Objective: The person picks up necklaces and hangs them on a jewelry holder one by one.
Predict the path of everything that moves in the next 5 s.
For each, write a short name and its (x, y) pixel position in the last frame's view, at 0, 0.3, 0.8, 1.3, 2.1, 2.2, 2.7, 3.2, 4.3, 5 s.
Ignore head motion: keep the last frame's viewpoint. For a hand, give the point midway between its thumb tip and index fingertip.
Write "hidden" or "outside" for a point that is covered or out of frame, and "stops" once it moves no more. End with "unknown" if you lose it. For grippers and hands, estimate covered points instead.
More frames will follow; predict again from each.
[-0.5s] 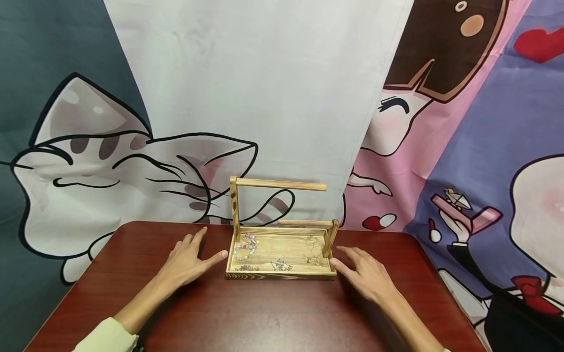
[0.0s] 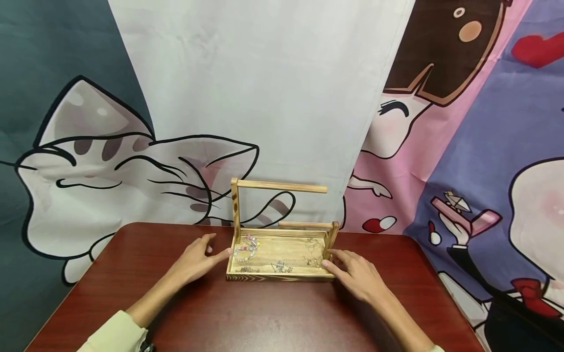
left hand: (220, 243) (224, 244) (229, 248) (231, 250) stops
right hand: (325, 258) (320, 258) (311, 262) (302, 266) (293, 266) (291, 267) (284, 267) (277, 269) (280, 263) (285, 258)

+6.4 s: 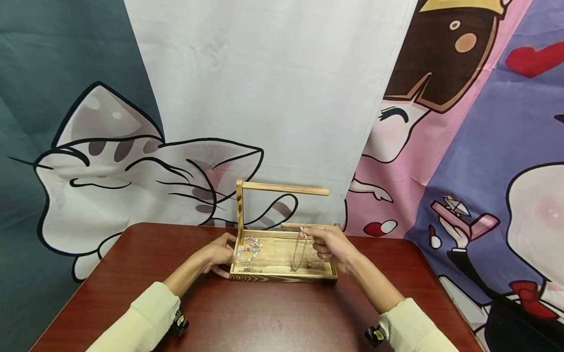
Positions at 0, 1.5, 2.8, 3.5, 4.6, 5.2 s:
silver chain necklace: (299, 250) (316, 223) (336, 193) (330, 191) (310, 202) (296, 203)
right hand: (301, 236) (320, 203) (343, 166) (335, 169) (313, 185) (297, 188)

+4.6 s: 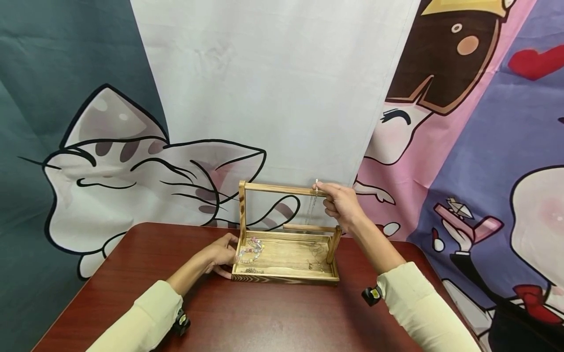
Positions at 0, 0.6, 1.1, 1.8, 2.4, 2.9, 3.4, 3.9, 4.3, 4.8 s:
silver chain necklace: (312, 203) (298, 205) (287, 207) (273, 209) (259, 210) (251, 208) stops
right hand: (315, 186) (299, 189) (286, 190) (270, 193) (256, 193) (249, 194) (257, 201) (253, 224) (252, 243) (255, 257)

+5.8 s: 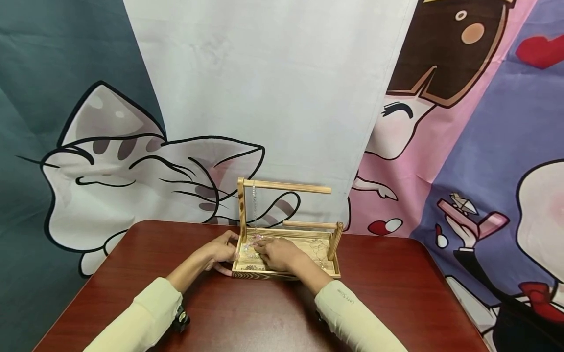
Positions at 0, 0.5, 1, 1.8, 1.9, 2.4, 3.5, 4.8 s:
colorful beaded necklace: (254, 245) (273, 247) (282, 248) (280, 250) (279, 250) (284, 249) (289, 248) (295, 227)
right hand: (254, 252) (274, 253) (285, 252) (283, 251) (283, 249) (284, 246) (287, 240) (291, 211)

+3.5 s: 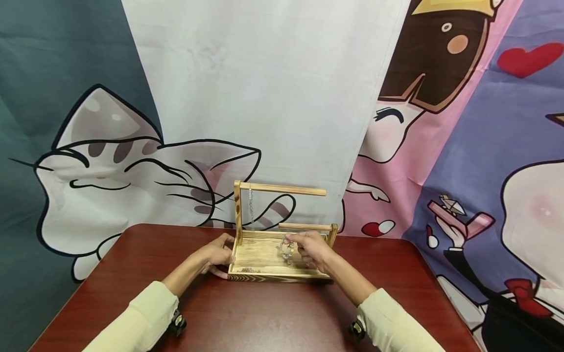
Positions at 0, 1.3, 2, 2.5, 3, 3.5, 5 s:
colorful beaded necklace: (285, 249) (291, 228) (302, 211) (313, 195) (323, 183) (332, 188) (312, 200)
right hand: (283, 242) (287, 213) (299, 194) (313, 175) (326, 162) (335, 168) (310, 183)

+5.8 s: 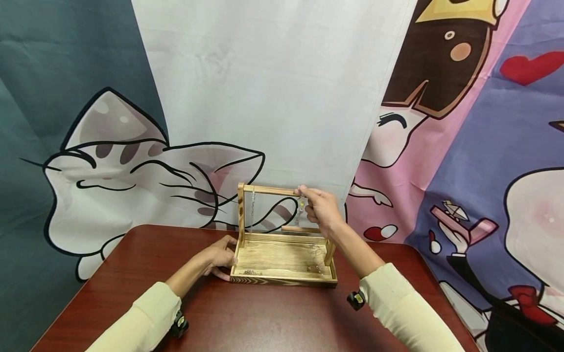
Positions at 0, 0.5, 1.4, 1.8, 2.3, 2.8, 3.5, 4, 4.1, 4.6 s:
colorful beaded necklace: (300, 205) (291, 207) (273, 208) stops
right hand: (296, 190) (286, 192) (265, 197) (260, 198) (262, 203) (270, 209) (268, 231) (264, 256) (263, 263) (253, 276)

